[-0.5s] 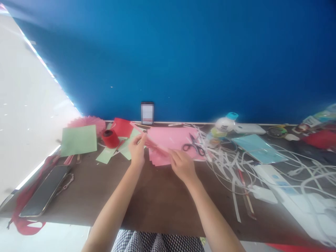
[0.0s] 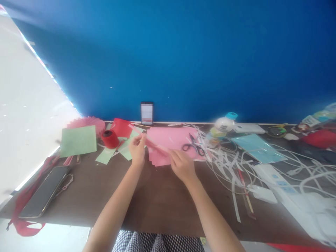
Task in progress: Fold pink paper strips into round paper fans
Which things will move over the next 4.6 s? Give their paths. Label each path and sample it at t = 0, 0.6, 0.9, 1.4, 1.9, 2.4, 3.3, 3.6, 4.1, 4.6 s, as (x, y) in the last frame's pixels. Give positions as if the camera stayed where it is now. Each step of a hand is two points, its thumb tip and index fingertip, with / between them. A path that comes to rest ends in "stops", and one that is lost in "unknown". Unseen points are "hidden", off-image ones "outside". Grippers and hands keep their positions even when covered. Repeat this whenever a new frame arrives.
pink pleated paper fan with handles: (158, 148) (159, 149) (158, 149) (158, 147) (157, 147) (158, 147) (157, 148) (158, 154) (165, 144) (156, 142)
left hand: (145, 135)/(145, 136) (145, 135)/(144, 136) (145, 135)/(145, 137) (145, 135)/(144, 139) (145, 134)/(144, 138) (145, 134)/(144, 138) (143, 134)/(143, 139) (151, 132)/(150, 134) (167, 151)/(165, 137) (158, 144)/(152, 145)
right hand: (174, 156)/(167, 150) (175, 156)/(167, 151) (176, 156)/(167, 150) (174, 155)/(167, 150) (174, 155)/(167, 150) (174, 155)/(167, 150) (171, 156)/(165, 151) (166, 157)/(163, 156) (172, 148)/(173, 151) (171, 153)/(171, 154)

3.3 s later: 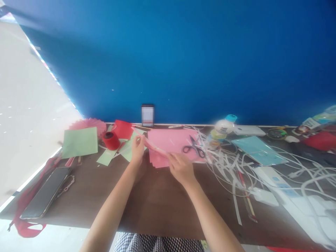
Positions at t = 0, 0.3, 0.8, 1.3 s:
pink pleated paper fan with handles: (158, 150) (159, 156) (166, 146) (157, 144)
left hand: (144, 136)/(143, 140) (152, 134)/(151, 136) (168, 153)/(166, 139) (158, 145)/(153, 146)
right hand: (172, 158)/(166, 153) (167, 159)/(164, 158) (172, 150)/(173, 153) (172, 154)/(171, 156)

